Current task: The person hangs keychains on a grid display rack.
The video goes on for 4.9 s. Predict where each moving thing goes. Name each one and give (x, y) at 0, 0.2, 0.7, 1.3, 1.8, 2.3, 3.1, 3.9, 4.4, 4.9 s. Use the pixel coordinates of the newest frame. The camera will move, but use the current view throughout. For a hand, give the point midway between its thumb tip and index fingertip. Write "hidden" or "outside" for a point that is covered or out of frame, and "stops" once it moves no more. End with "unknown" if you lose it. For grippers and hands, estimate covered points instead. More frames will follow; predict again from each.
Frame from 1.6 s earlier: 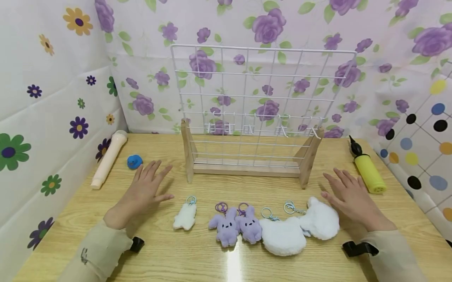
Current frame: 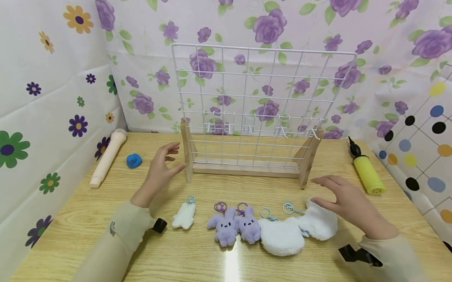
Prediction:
white plush cat keychain with blue bow: (320, 221) (320, 221) (320, 221) (320, 221) (311, 228) (311, 228) (313, 226) (311, 222) (308, 216) (298, 202)
right hand: (306, 189) (300, 193) (289, 201) (283, 207) (283, 208) (284, 208) (293, 201) (302, 194) (305, 190) (305, 184)

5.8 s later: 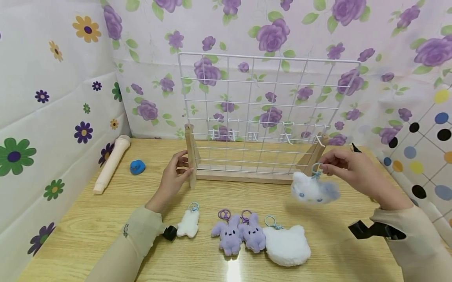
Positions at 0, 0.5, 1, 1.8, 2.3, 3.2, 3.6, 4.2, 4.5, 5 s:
white plush cat keychain with blue bow: (314, 190) (313, 176) (315, 170) (307, 170) stops
right hand: (316, 166) (320, 151) (324, 146) (319, 146) (322, 144) (320, 153) (308, 171) (286, 195) (278, 203) (270, 214)

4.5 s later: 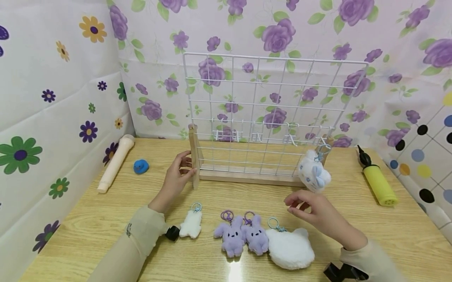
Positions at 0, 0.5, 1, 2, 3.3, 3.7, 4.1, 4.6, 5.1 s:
white plush cat head keychain: (291, 248) (291, 248) (291, 249) (291, 250) (291, 226) (292, 214) (290, 198) (292, 186) (294, 173)
right hand: (282, 205) (274, 215) (270, 220) (274, 220) (293, 199) (294, 187) (295, 177) (295, 160) (297, 146)

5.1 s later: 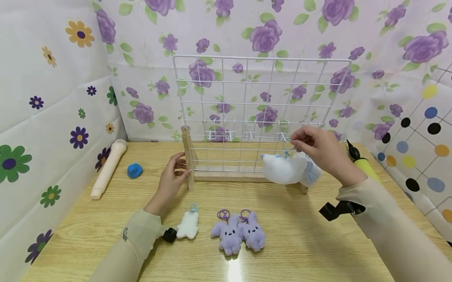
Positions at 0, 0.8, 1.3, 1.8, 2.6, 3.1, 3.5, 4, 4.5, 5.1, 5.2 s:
right hand: (287, 143) (285, 142) (283, 141) (287, 135) (279, 153) (268, 170) (259, 183) (249, 200) (243, 208) stops

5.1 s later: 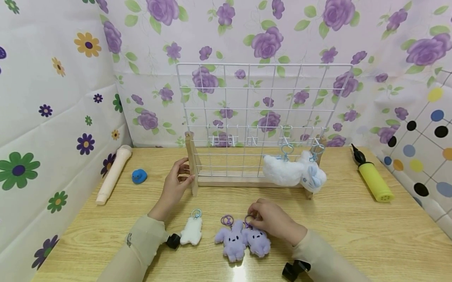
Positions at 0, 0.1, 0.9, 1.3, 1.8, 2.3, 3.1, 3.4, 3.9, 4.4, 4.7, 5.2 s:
purple plush bunny keychain: (258, 241) (258, 241) (259, 242) (259, 242) (258, 241) (259, 232) (259, 202) (257, 190) (255, 172) (254, 163) stops
right hand: (246, 217) (247, 217) (248, 218) (247, 215) (251, 209) (256, 204) (259, 183) (258, 170) (257, 150) (256, 142) stops

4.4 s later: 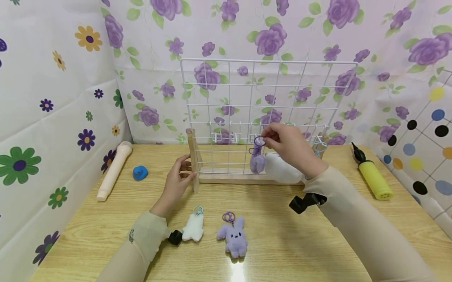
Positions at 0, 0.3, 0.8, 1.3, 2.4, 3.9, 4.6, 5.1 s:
right hand: (259, 139) (258, 140) (257, 141) (259, 138) (253, 157) (230, 205) (226, 213) (227, 214)

